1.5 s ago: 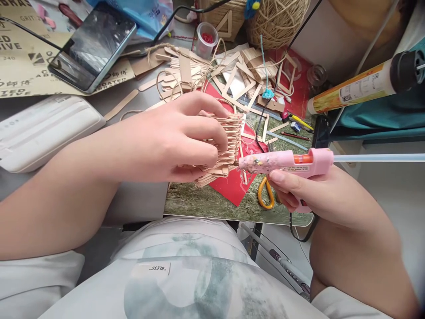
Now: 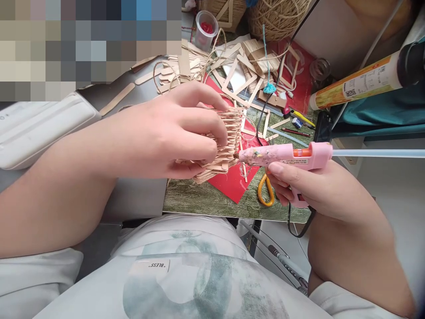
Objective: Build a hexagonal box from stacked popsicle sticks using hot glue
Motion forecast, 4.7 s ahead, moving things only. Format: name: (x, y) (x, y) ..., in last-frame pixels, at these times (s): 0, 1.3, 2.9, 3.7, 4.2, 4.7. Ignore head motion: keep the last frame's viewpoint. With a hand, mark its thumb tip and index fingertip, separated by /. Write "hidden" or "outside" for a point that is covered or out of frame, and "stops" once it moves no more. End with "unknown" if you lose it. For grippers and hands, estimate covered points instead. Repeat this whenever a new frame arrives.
left hand: (203, 172)/(213, 167) (206, 166)/(203, 166) (209, 165)/(207, 166) (207, 164)/(202, 164) (207, 164)/(204, 166) (209, 164)/(204, 167)

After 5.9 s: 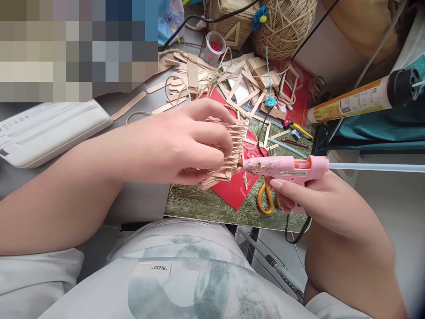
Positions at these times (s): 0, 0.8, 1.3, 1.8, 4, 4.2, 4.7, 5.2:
left hand: (216, 173)/(211, 174) (217, 175)/(211, 176) (215, 174)/(211, 175) (215, 176)/(214, 176) (215, 176)/(212, 176) (218, 175)/(209, 175) (213, 169)/(211, 169) (209, 168)/(216, 169)
right hand: (270, 180)/(257, 173) (269, 178)/(258, 174) (267, 179)/(265, 186) (268, 178)/(255, 173) unknown

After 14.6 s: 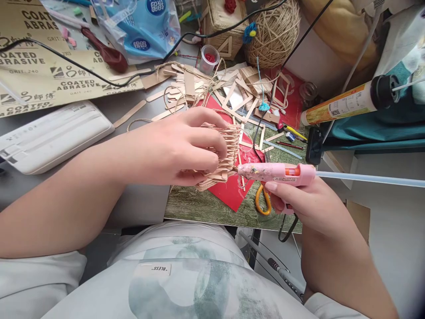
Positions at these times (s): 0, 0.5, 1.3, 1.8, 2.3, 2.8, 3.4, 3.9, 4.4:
left hand: (208, 174)/(210, 176) (211, 174)/(208, 174) (210, 176)/(210, 176) (212, 176)/(206, 171) (209, 175)/(208, 170) (207, 176)/(208, 170) (207, 175)/(209, 170) (207, 172)/(206, 171) (215, 173)/(202, 170)

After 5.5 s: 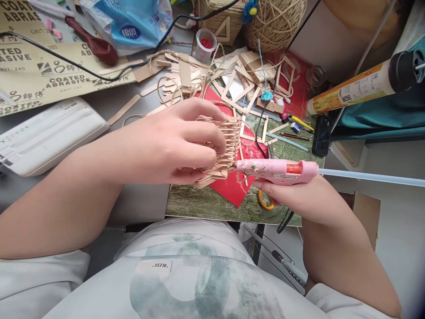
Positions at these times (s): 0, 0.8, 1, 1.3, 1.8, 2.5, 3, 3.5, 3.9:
pink hot glue gun: (285, 171) (286, 171) (286, 170) (285, 169) (292, 170) (345, 168) (322, 162) (318, 163) (328, 164)
left hand: (210, 172)/(203, 171) (209, 172)/(201, 171) (211, 171)/(197, 169) (209, 173)/(203, 171) (212, 171)/(199, 167) (207, 170)/(202, 166) (204, 168)/(209, 169) (202, 167)/(211, 170) (201, 168)/(213, 169)
right hand: (254, 182)/(241, 167) (258, 183)/(246, 165) (257, 181)/(242, 165) (257, 180)/(239, 164) (261, 181)/(247, 163) (309, 166)/(314, 153) (297, 162)/(300, 156) (295, 168)/(307, 164) (264, 191)/(275, 192)

